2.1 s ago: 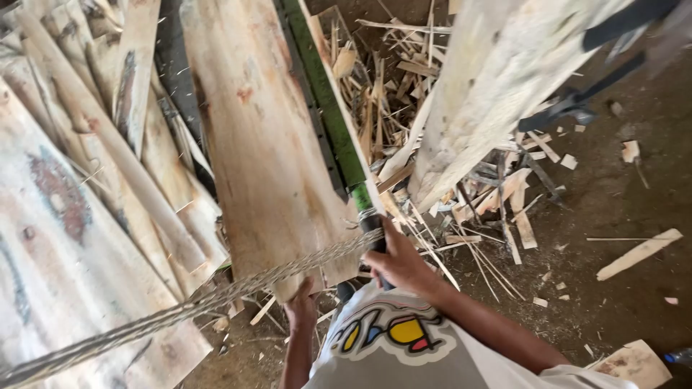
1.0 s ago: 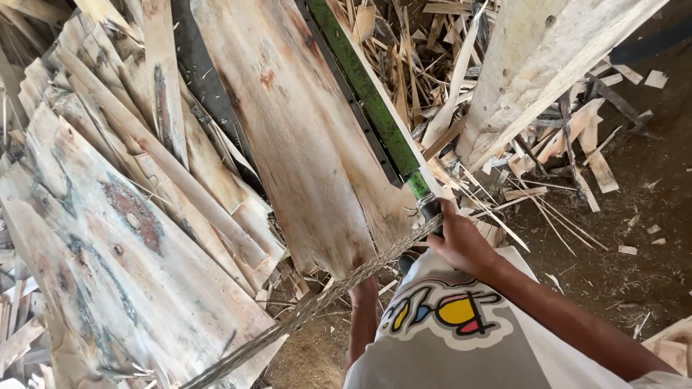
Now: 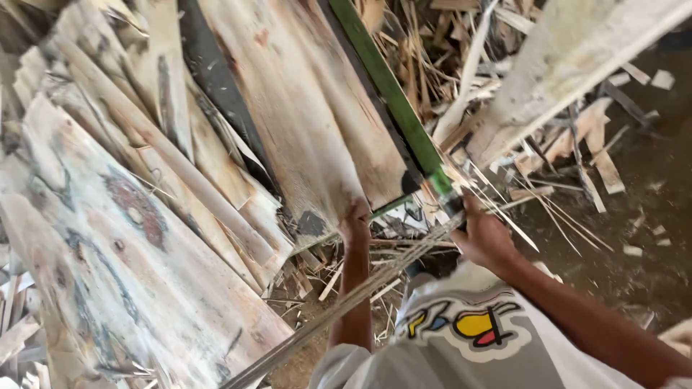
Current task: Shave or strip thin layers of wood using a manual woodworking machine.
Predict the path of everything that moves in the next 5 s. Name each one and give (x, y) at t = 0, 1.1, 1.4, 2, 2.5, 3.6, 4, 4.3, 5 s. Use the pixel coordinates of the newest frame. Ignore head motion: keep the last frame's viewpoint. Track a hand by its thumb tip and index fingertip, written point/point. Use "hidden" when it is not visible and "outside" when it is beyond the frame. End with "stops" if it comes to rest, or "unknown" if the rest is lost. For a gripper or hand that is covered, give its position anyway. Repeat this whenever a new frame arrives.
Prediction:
wood veneer sheet: (301, 103) (316, 98) (330, 116) (344, 111) (339, 116) (322, 87) (311, 76) (312, 81) (318, 80)
green cutter blade lever with black handle: (395, 97) (405, 85) (409, 83) (404, 84) (402, 82) (394, 78) (399, 79) (401, 83) (398, 69)
left hand: (353, 193)/(342, 187) (334, 188)/(332, 200) (362, 249)/(362, 251) (373, 242)/(374, 242) (335, 257)/(352, 250) (341, 195)/(348, 189) (330, 178)/(335, 176) (325, 175)/(333, 173) (327, 186)/(336, 185)
right hand: (453, 231)/(463, 199) (451, 208)/(454, 178) (455, 210)/(455, 179) (452, 213)/(453, 179) (453, 213)/(451, 188) (444, 217)/(446, 175) (447, 220)/(451, 180) (450, 220)/(458, 176) (453, 218)/(456, 178)

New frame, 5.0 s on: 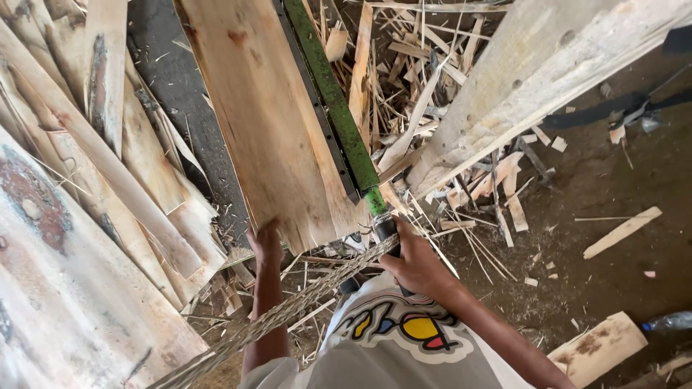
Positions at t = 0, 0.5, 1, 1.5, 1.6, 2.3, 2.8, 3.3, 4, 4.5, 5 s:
wood veneer sheet: (270, 113) (274, 110) (267, 112) (269, 126) (267, 125) (261, 123) (252, 109) (252, 100) (257, 101) (285, 99) (286, 104)
green cutter blade lever with black handle: (341, 119) (342, 121) (342, 123) (347, 133) (349, 134) (347, 135) (343, 131) (346, 127) (347, 128) (365, 127) (360, 120)
left hand: (272, 217)/(282, 216) (282, 213)/(290, 210) (284, 219)/(288, 216) (290, 222)/(292, 217) (289, 222)/(292, 218) (285, 224)/(280, 214) (271, 197)/(279, 197) (266, 183)/(270, 180) (243, 186)/(258, 181) (269, 180)/(280, 172) (265, 171)/(275, 163)
right hand: (384, 259)/(389, 221) (383, 255)/(389, 216) (381, 262)/(391, 215) (387, 259)/(398, 224) (387, 262)/(396, 227) (385, 254)/(393, 227) (381, 255)/(391, 229) (383, 249)/(394, 220) (387, 243)/(400, 222) (399, 248)/(404, 231) (404, 248)/(403, 228)

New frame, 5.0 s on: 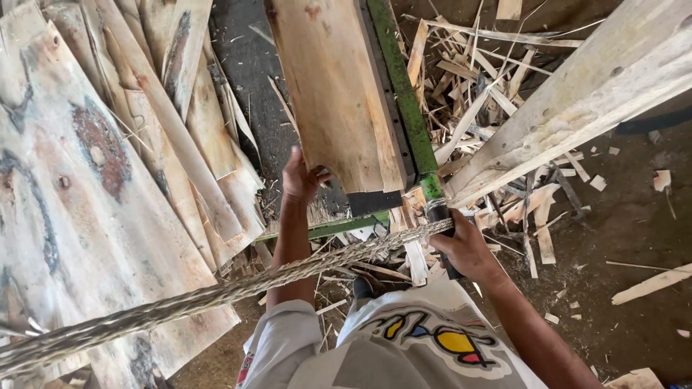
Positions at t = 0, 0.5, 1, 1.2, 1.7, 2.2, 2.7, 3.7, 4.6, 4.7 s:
wood veneer sheet: (335, 86) (338, 99) (347, 122) (341, 119) (327, 118) (333, 125) (339, 127) (338, 97) (335, 89) (338, 90)
green cutter blade lever with black handle: (409, 108) (412, 104) (414, 110) (405, 111) (402, 119) (407, 121) (408, 128) (407, 115) (406, 124) (408, 124)
left hand: (304, 147)/(313, 143) (330, 184)/(321, 173) (333, 233)/(320, 220) (332, 240)/(321, 227) (342, 235)/(336, 224) (351, 235)/(342, 224) (357, 238)/(347, 228) (341, 173)/(339, 170) (337, 158)/(329, 151) (337, 158)/(329, 150)
right hand: (432, 239)/(432, 221) (428, 236)/(432, 212) (429, 240)/(432, 219) (423, 247)/(427, 215) (416, 253)/(422, 223) (420, 252)/(427, 219) (425, 258)/(435, 228) (430, 250)/(439, 228) stops

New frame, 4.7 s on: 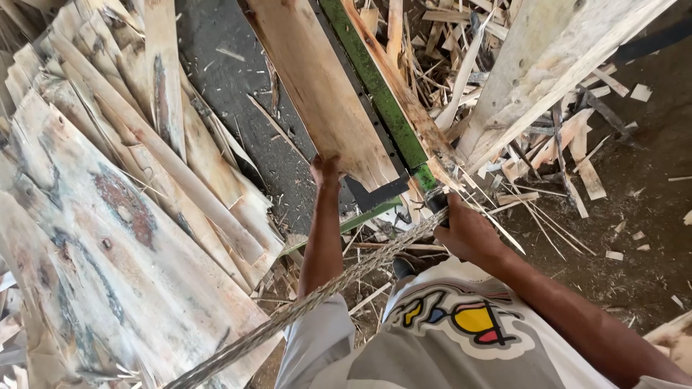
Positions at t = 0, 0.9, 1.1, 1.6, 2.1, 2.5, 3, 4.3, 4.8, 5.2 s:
wood veneer sheet: (321, 86) (331, 90) (336, 102) (345, 132) (347, 112) (319, 104) (332, 114) (333, 97) (348, 116) (360, 100)
green cutter blade lever with black handle: (391, 108) (398, 108) (389, 105) (389, 99) (389, 104) (372, 107) (379, 115) (389, 117) (404, 129) (405, 111)
left hand: (338, 154)/(329, 148) (344, 158)/(340, 150) (350, 177)/(346, 168) (386, 250)/(378, 235) (379, 213)/(378, 215) (375, 214)/(371, 204) (382, 211)/(381, 205) (363, 165)/(359, 166) (367, 166)/(361, 172) (370, 153)/(347, 140)
right hand: (440, 229)/(448, 205) (448, 232)/(457, 212) (442, 237)/(446, 214) (444, 235)/(443, 230) (435, 230)/(436, 204) (418, 236)/(419, 205) (425, 234)/(432, 207) (433, 229)/(444, 206) (445, 227)/(461, 199) (445, 212)/(457, 186)

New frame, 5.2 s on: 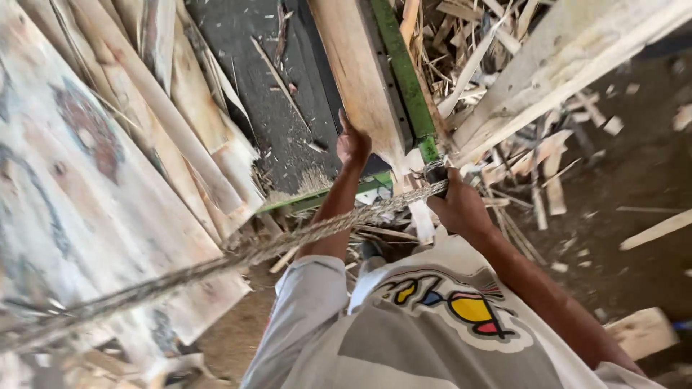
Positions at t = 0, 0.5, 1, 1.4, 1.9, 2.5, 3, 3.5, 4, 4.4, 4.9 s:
wood veneer sheet: (359, 76) (366, 78) (365, 79) (366, 90) (361, 76) (336, 68) (339, 62) (351, 70) (360, 87) (378, 95) (367, 113)
green cutter blade lever with black handle: (411, 92) (414, 89) (413, 92) (413, 95) (411, 82) (410, 70) (412, 68) (412, 73) (411, 74) (404, 79) (411, 79)
left hand: (359, 132)/(338, 114) (370, 134)/(354, 106) (364, 137)/(351, 107) (365, 131)/(350, 105) (362, 137)/(351, 107) (394, 160)/(354, 139) (390, 149)/(360, 132) (361, 152)/(368, 142) (390, 207)/(371, 185) (401, 216)/(401, 219) (385, 249)/(385, 246)
right hand: (431, 199)/(446, 176) (441, 209)/(451, 183) (435, 205)/(443, 189) (441, 205)/(455, 182) (441, 199)/(451, 179) (447, 197)/(444, 200) (438, 196)/(450, 176) (440, 200)/(442, 190) (442, 208)/(446, 183) (440, 207)/(443, 180) (446, 211)/(450, 186)

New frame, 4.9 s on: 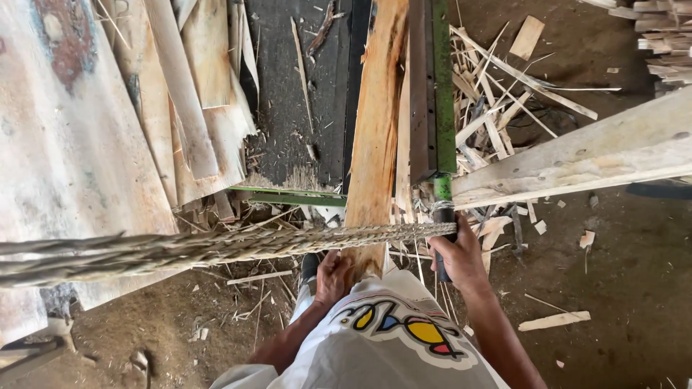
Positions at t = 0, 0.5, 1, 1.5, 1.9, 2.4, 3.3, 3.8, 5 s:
wood veneer sheet: (376, 130) (382, 126) (382, 121) (383, 120) (382, 127) (380, 134) (388, 133) (389, 113) (349, 138)
green cutter blade lever with black handle: (441, 113) (435, 114) (433, 110) (428, 106) (426, 110) (422, 124) (428, 126) (427, 131) (434, 148)
left hand: (347, 259)/(347, 257) (371, 248)/(368, 244) (359, 237)/(366, 225) (368, 236)/(363, 221) (369, 241)/(359, 224) (374, 239)/(365, 221) (375, 232)/(370, 214) (377, 175)/(371, 149) (335, 190)/(331, 173)
right hand: (431, 237)/(438, 217) (428, 237)/(432, 218) (426, 238)/(428, 219) (425, 234)/(426, 219) (427, 235)/(430, 221) (413, 234)/(418, 226) (418, 238)/(424, 225) (423, 239)/(430, 218) (426, 235)/(429, 225)

